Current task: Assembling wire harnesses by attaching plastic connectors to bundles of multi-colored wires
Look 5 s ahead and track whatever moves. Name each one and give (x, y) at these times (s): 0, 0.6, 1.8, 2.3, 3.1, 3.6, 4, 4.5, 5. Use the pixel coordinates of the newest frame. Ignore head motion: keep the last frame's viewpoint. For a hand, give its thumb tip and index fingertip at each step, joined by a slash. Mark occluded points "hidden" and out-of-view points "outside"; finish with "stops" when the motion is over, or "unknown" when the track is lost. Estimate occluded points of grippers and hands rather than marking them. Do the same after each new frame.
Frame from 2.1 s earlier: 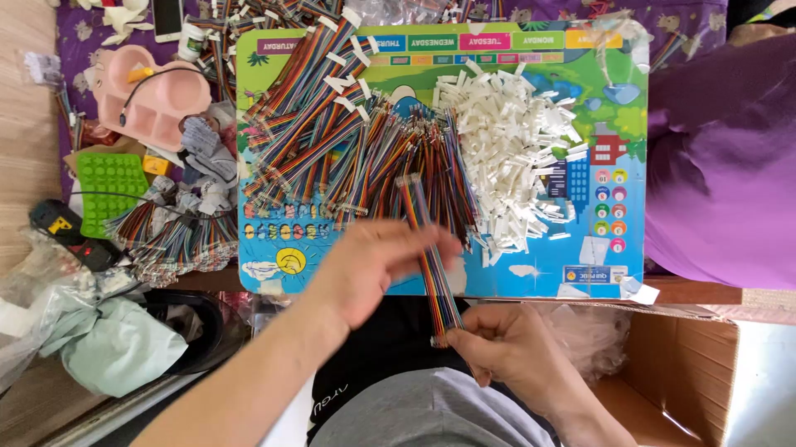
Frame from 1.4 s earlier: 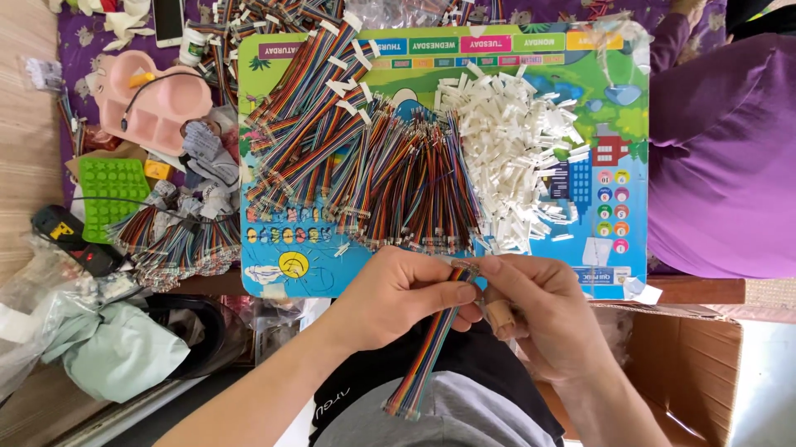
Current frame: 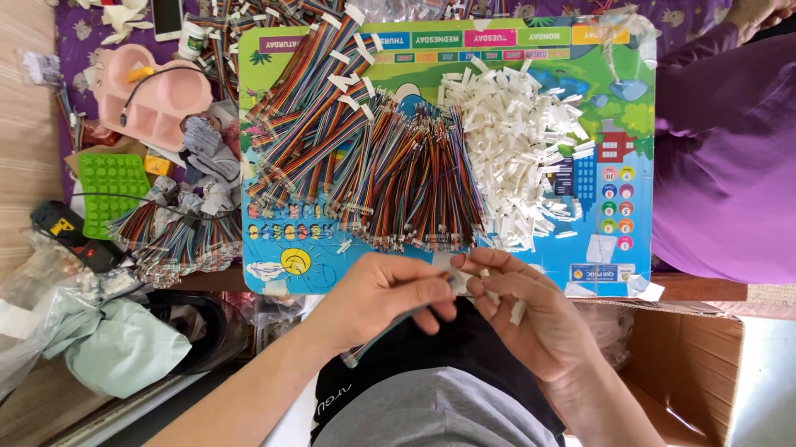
rainbow ribbon wire bundle: (396, 319) (407, 332) (383, 326) (381, 324) (381, 324) (387, 323) (392, 325) (395, 325) (390, 337)
white plastic connector: (460, 282) (472, 300) (466, 310) stops
left hand: (447, 291)/(458, 294) (460, 311)/(468, 319) (453, 322)/(439, 336) (454, 319)/(442, 334) (454, 319)/(436, 335) (451, 326)/(439, 338) (462, 323)/(446, 337) (462, 324)/(448, 337) (456, 321)/(454, 341)
right hand: (485, 286)/(476, 256) (477, 300)/(469, 285) (476, 310)/(465, 301) (477, 310)/(471, 301) (474, 310)/(466, 301) (472, 315)/(466, 307) (478, 309)/(473, 303) (477, 308)/(472, 306) (467, 312)/(462, 310)

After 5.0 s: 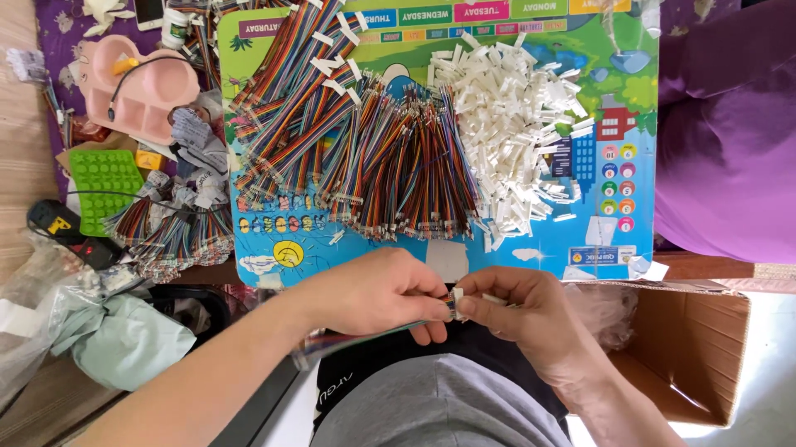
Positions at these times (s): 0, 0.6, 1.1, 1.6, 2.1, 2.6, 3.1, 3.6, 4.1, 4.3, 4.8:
rainbow ribbon wire bundle: (377, 332) (411, 291) (409, 290) (280, 123) (285, 127) (285, 127) (285, 127) (285, 127) (285, 127) hidden hidden
rainbow ribbon wire bundle: hidden hidden hidden hidden (412, 182) (480, 226) (473, 199) (468, 206) (463, 208) (451, 216) (438, 230)
white plastic connector: (458, 300) (445, 292) (429, 294) (326, 83) (330, 84) (330, 84) (330, 84) (330, 84) (330, 84) hidden hidden
left hand: (446, 313)/(445, 332) (430, 297)/(407, 320) (425, 302)/(407, 323) (318, 109)/(328, 120) (417, 240)/(408, 238) (405, 199)/(405, 187) (473, 259)/(465, 257) (475, 268)/(492, 256) (467, 271)/(490, 264) (478, 277)/(491, 267) (437, 198)/(458, 208)
right hand: (459, 302)/(454, 300) (451, 288)/(447, 280) (437, 291)/(434, 288) (456, 252)/(445, 265) (416, 222)/(407, 259) (490, 271)/(464, 274) (470, 274)/(476, 302) (470, 276)/(483, 313) (468, 280)/(484, 314) (482, 297)/(488, 333) (468, 299)/(473, 327)

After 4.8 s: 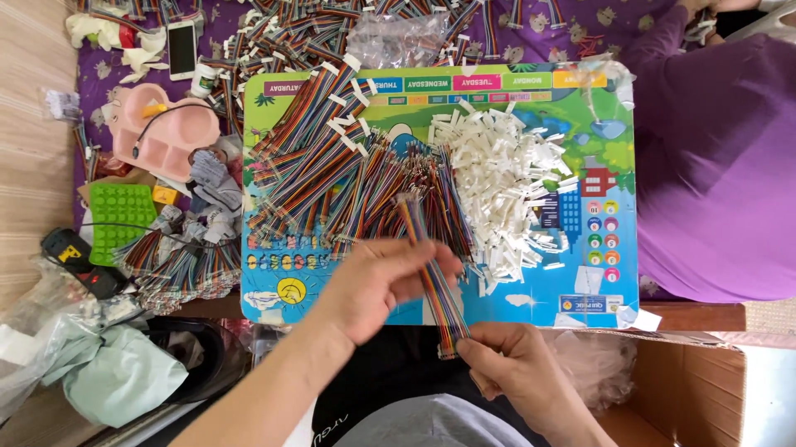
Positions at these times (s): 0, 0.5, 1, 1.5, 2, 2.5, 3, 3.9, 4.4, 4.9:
rainbow ribbon wire bundle: (433, 276) (437, 343) (436, 360) (429, 359) (425, 370) (422, 370) (420, 371) (415, 376) (415, 372) (413, 380)
left hand: (432, 248)/(450, 257) (477, 285)/(474, 318) (474, 316)/(466, 336) (472, 314)/(470, 334) (463, 324)/(467, 334) (455, 320)/(459, 333) (457, 329)/(455, 346) (453, 335)/(451, 348) (453, 333)/(451, 342) (463, 327)/(463, 348)
right hand: (460, 342)/(464, 370) (475, 271)/(456, 288) (461, 280)/(453, 293) (459, 285)/(451, 295) (450, 288)/(450, 300) (468, 280)/(439, 298) (471, 294)/(484, 323) (456, 299)/(431, 302) (457, 294)/(427, 310) (455, 289)/(442, 306)

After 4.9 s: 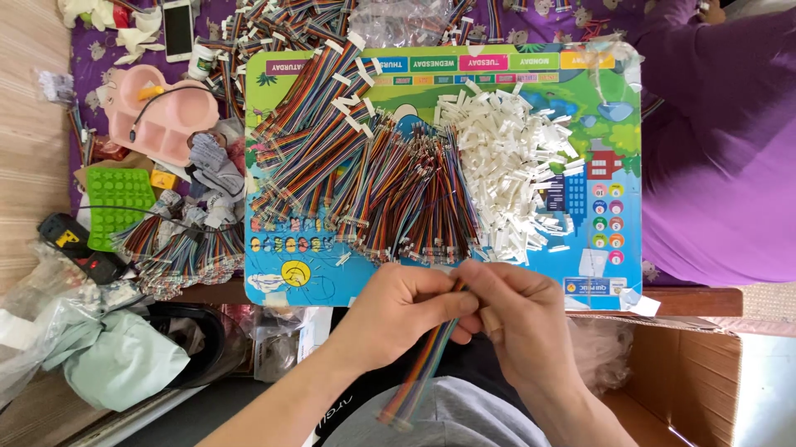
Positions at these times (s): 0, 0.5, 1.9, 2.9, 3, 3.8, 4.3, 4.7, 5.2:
rainbow ribbon wire bundle: (427, 354) (430, 322) (406, 340) (386, 335) (385, 334) (385, 331) (388, 331) stops
left hand: (477, 301)/(476, 322) (468, 293)/(473, 309) (464, 324)/(467, 336) (457, 323)/(449, 338) (458, 322)/(450, 337) (456, 324)/(443, 341) (455, 328)/(447, 342) (454, 326)/(450, 341) (456, 322)/(454, 336)
right hand: (468, 264)/(455, 282) (481, 264)/(461, 285) (467, 311)/(449, 276) (479, 315)/(461, 300) (480, 315)/(462, 301) (475, 319)/(464, 307) (474, 316)/(465, 312) stops

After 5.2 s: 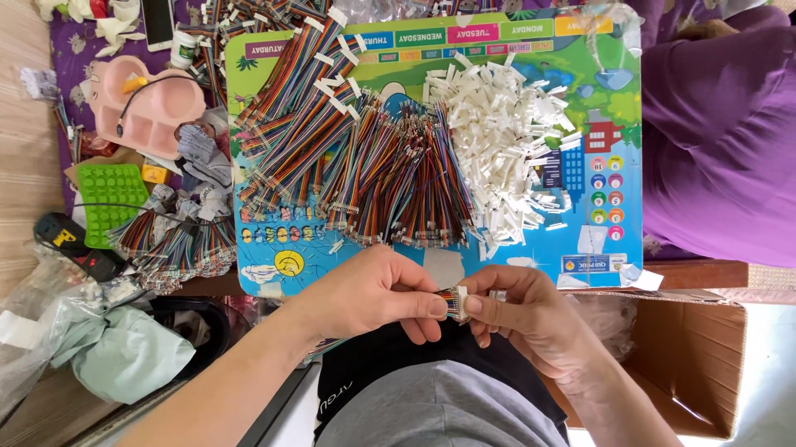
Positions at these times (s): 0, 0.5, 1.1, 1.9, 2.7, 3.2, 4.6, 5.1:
rainbow ribbon wire bundle: (383, 323) (382, 322) (381, 326) (399, 299) (379, 332) (380, 323) stops
white plastic connector: (461, 303) (463, 303) (458, 307) (455, 282) (455, 297) (465, 309) (459, 309) (454, 300)
left hand: (447, 308)/(446, 323) (449, 308)/(445, 325) (444, 316)/(440, 331) (447, 288)/(449, 302) (449, 306)/(449, 324) (447, 315)/(440, 331) (446, 321)/(431, 336) (442, 310)/(440, 331)
right hand: (468, 304)/(459, 300) (469, 305)/(462, 299) (459, 307)/(457, 305) (465, 289)/(457, 297) (467, 303)/(450, 268) (471, 307)/(456, 300) (467, 310)/(463, 305) (456, 304)/(450, 296)

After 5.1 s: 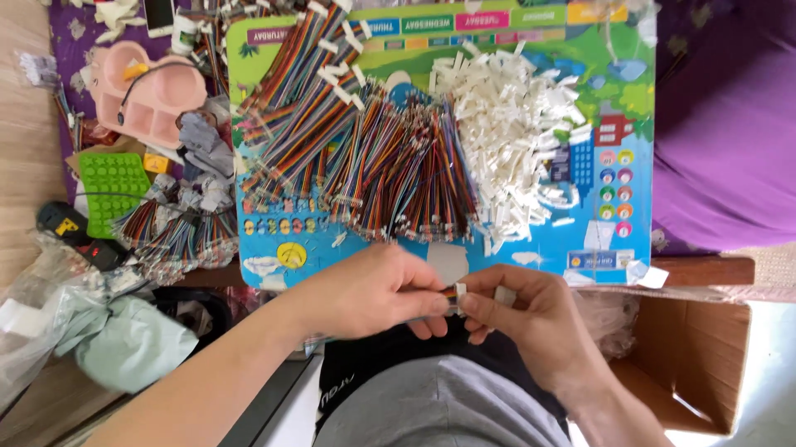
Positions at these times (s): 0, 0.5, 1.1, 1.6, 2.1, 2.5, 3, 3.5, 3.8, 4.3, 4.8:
rainbow ribbon wire bundle: (386, 318) (431, 284) (322, 197) (301, 137) stops
rainbow ribbon wire bundle: hidden hidden hidden (361, 149) (405, 193) (430, 223) (417, 225) (437, 299) (429, 314) (423, 304) (419, 306)
white plastic connector: (460, 298) (462, 284) (375, 166) (348, 97) stops
left hand: (447, 307)/(445, 328) (450, 290)/(435, 316) (352, 193)/(367, 187) (362, 193)/(338, 193) (400, 240)/(392, 231) (442, 284)/(462, 275) (415, 185)/(432, 180) (468, 276)/(478, 278) (463, 288)/(474, 291) (464, 269)/(477, 275) (462, 270)/(474, 280)
right hand: (461, 301)/(455, 292) (465, 287)/(464, 279) (453, 260)/(444, 261) (444, 254)/(431, 259) (408, 235)/(419, 262) (439, 283)/(450, 304) (435, 296)/(428, 309) (509, 209)/(465, 234) (458, 224)/(439, 239) (482, 224)/(503, 274) (482, 228)/(514, 283)

